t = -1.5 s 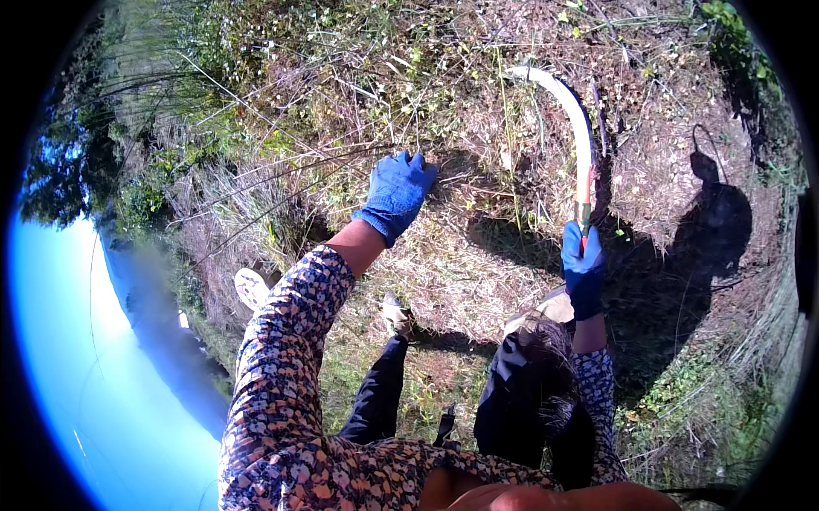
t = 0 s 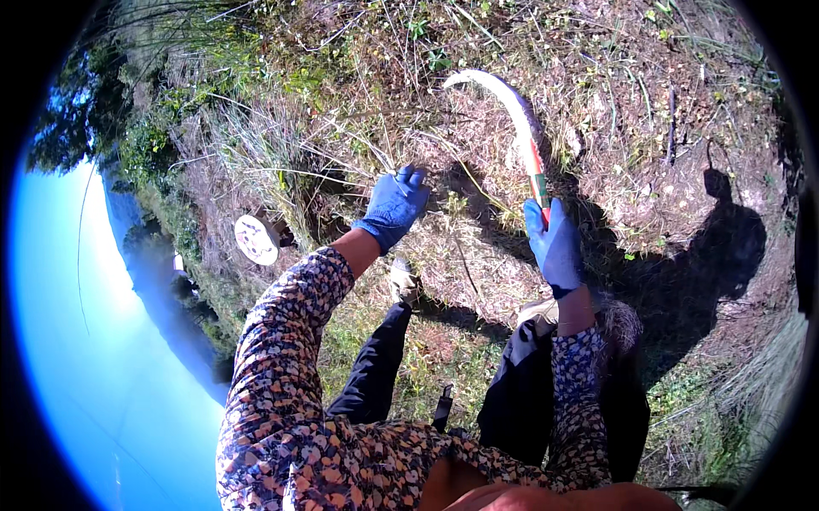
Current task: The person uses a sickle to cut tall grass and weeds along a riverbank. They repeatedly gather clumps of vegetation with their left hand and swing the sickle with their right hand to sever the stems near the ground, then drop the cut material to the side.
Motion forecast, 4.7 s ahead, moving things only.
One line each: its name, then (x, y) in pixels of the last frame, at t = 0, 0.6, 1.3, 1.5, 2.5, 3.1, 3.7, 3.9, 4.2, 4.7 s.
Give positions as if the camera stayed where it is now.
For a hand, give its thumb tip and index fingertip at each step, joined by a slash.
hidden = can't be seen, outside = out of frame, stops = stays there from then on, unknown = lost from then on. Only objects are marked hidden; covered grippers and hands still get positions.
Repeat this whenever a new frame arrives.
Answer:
curved sickle with orange handle: (529, 143) (640, 276) (626, 230) (582, 49) (603, 2) (545, 154) (517, 87) (548, 120) outside (512, 89)
bunch of long grass stalks: (365, 169) (419, 249) (285, 174) (268, 150) stops
handful of short grass and leafy weeds: hidden hidden hidden hidden (426, 103) (429, 113) (410, 65) (410, 87) (386, 45) (393, 74)
left hand: (418, 197)/(420, 191) (460, 291)/(477, 280) (319, 217)/(317, 213) (354, 159)/(352, 131) (417, 92)/(420, 88) (409, 111)/(405, 113) (409, 59)/(408, 50) (400, 79)/(399, 73) (383, 26)/outside (375, 71)/(376, 68)
right hand: (529, 207)/(539, 213) (581, 337)/(583, 339) (599, 286)/(598, 280) (574, 106)/(574, 116) (594, 76)/(596, 89) (560, 216)/(577, 218) (534, 142)/(553, 143) (567, 185)/(580, 184) (491, 51)/(510, 56) (529, 153)/(540, 162)

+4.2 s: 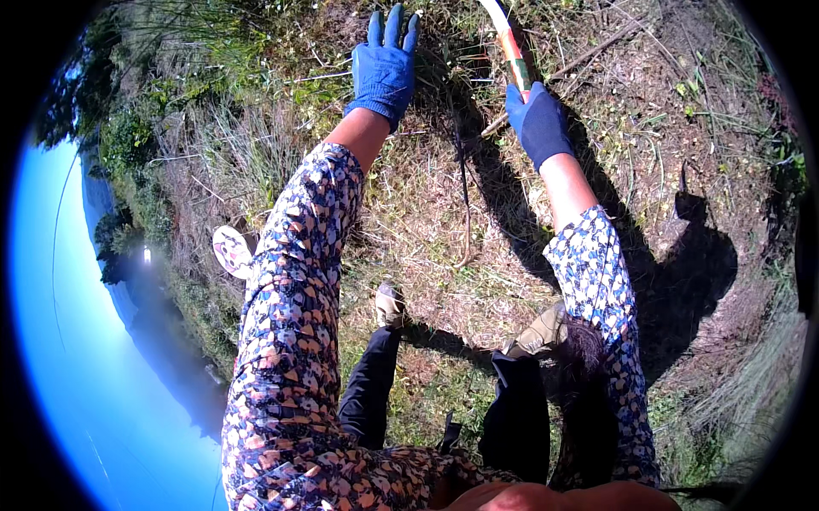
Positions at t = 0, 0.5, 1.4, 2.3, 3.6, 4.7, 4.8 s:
curved sickle with orange handle: (505, 34) (523, 137) (434, 88) (414, 120) (430, 157) (588, 235) (592, 240)
handful of short grass and leafy weeds: (399, 74) (397, 104) (401, 154) (366, 122) (409, 211) (429, 210) (411, 192)
left hand: (399, 53)/(413, 22) (381, 99)/(381, 95) (379, 148)/(386, 113) (355, 107)/(356, 84) (404, 233)/(390, 200) (413, 208)/(409, 196) (399, 199)/(393, 187)
right hand: (507, 96)/(524, 102) (534, 203)/(543, 211) (467, 145)/(485, 144) (437, 160)/(455, 160) (477, 196)/(485, 183) (561, 309)/(563, 306) (561, 309)/(561, 304)

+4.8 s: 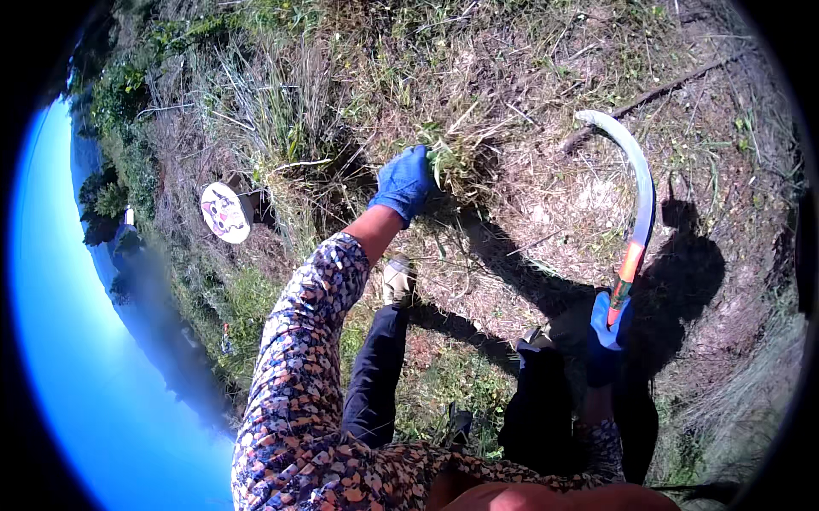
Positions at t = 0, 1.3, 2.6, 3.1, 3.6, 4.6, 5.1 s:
curved sickle with orange handle: (639, 238) (646, 397) (636, 9) outside outside outside outside
handful of short grass and leafy weeds: (450, 160) (294, 187) stops
left hand: (433, 165)/(426, 152) (289, 328)/(291, 332) outside unknown
right hand: (602, 302)/(601, 297) (593, 455)/(607, 454) (655, 51)/(655, 54) outside outside outside outside/(668, 9)

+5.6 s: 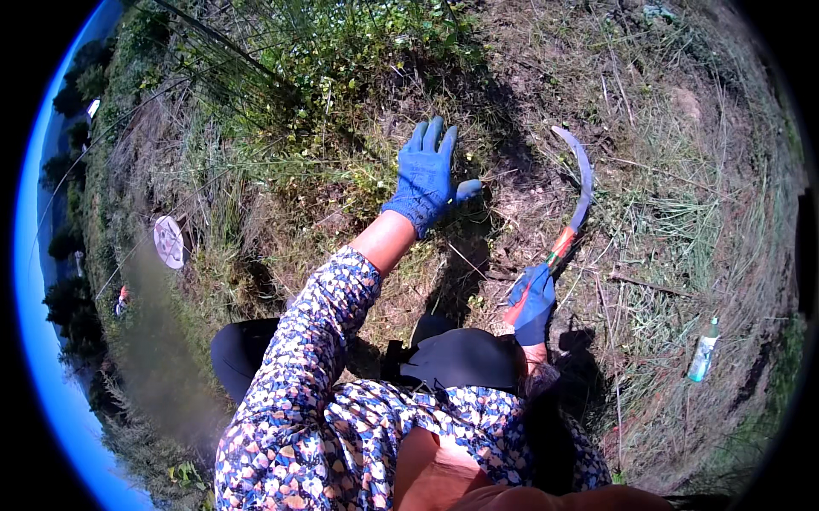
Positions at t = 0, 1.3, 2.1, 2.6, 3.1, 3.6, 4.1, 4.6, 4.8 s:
curved sickle with orange handle: (575, 224) (435, 204) (491, 229) (489, 300) (420, 166) (416, 278) (410, 211) (532, 148) (526, 152)
clump of yellow-green leafy weeds: (416, 198) (355, 188) (376, 207) (343, 211) (327, 208) (353, 224) (271, 119) (174, 117) hidden
short brown stick: hidden (399, 206) (438, 189) (405, 211) (378, 130) (411, 272) (397, 154) (408, 156) (408, 156)
left hand: (469, 168)/(457, 128) (353, 197)/(352, 191) (393, 208)/(388, 201) (352, 236)/(351, 234) (305, 220)/(265, 219) (377, 225)/(338, 242) (303, 138)/(299, 144) (176, 140)/(153, 153) (160, 122)/(128, 128)
right hand: (544, 268)/(531, 275) (453, 249)/(463, 252) (496, 284)/(502, 284) (499, 323)/(506, 324) (434, 215)/(440, 222) (422, 332)/(428, 331) (418, 270)/(427, 267) (494, 207)/(489, 210) (512, 204)/(502, 208)

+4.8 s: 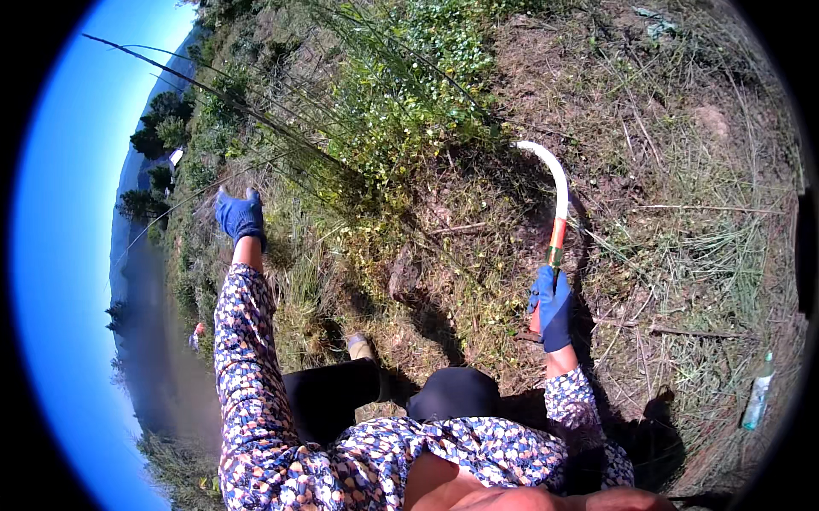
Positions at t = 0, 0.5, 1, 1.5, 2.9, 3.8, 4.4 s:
curved sickle with orange handle: (561, 217) (496, 179) (515, 144) (485, 177) (510, 135) (435, 122) (497, 73)
clump of tall grass and leafy weeds: (362, 179) (362, 179) (360, 155) (366, 159) (362, 181) (337, 165) (344, 161)
left hand: (250, 188)/(222, 187) (447, 114)/(453, 97) (411, 147)/(413, 129) (410, 150)/(419, 127) (389, 157)/(397, 143) (357, 184)/(356, 158) (430, 161)/(436, 143)
right hand: (550, 268)/(542, 272) (488, 219)/(493, 225) (513, 169)/(516, 185) (491, 235)/(499, 240) (513, 170)/(519, 187) (449, 157)/(468, 162) (508, 114)/(523, 126)

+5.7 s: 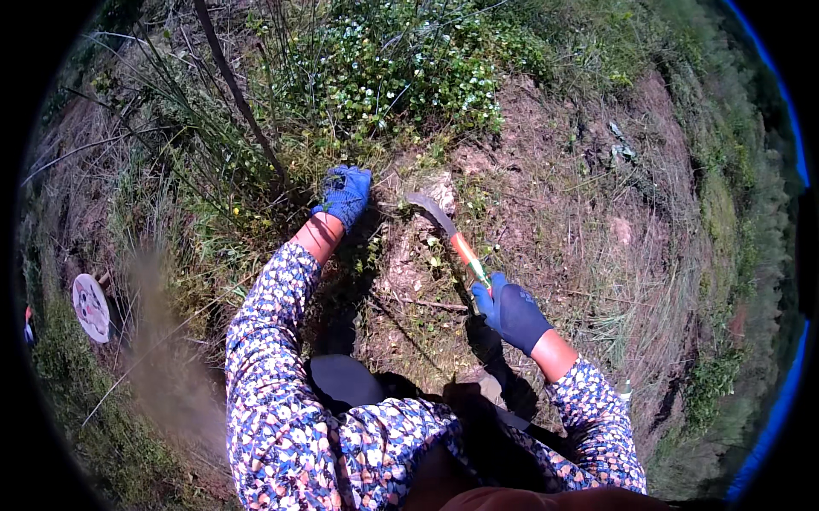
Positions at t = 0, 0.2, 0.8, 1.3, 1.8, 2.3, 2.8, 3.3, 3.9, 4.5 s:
curved sickle with orange handle: (456, 235) (458, 219) (444, 278) (397, 179) (418, 192) (423, 284) (417, 298) (423, 263) (371, 209) (377, 187)
clump of tall grass and leafy weeds: (297, 185) (281, 187) (284, 198) (284, 190) (287, 184) (267, 200) (290, 198) (258, 184) (281, 169) (236, 189)
left hand: (361, 180)/(362, 178) (331, 205)/(333, 198) (335, 199)/(333, 186) (354, 211)/(370, 183) (346, 188)/(343, 187) (302, 242)/(304, 227) (337, 256)/(348, 241) (254, 267)/(252, 262) (327, 164)/(325, 158) (276, 227)/(278, 210)
right hand: (477, 293)/(494, 295) (479, 279)/(491, 281) (470, 325)/(485, 326) (394, 226)/(407, 236) (414, 243)/(418, 258) (433, 335)/(436, 333) (435, 343)/(441, 344) (435, 318)/(440, 326) (371, 254)/(376, 263) (371, 228)/(374, 240)

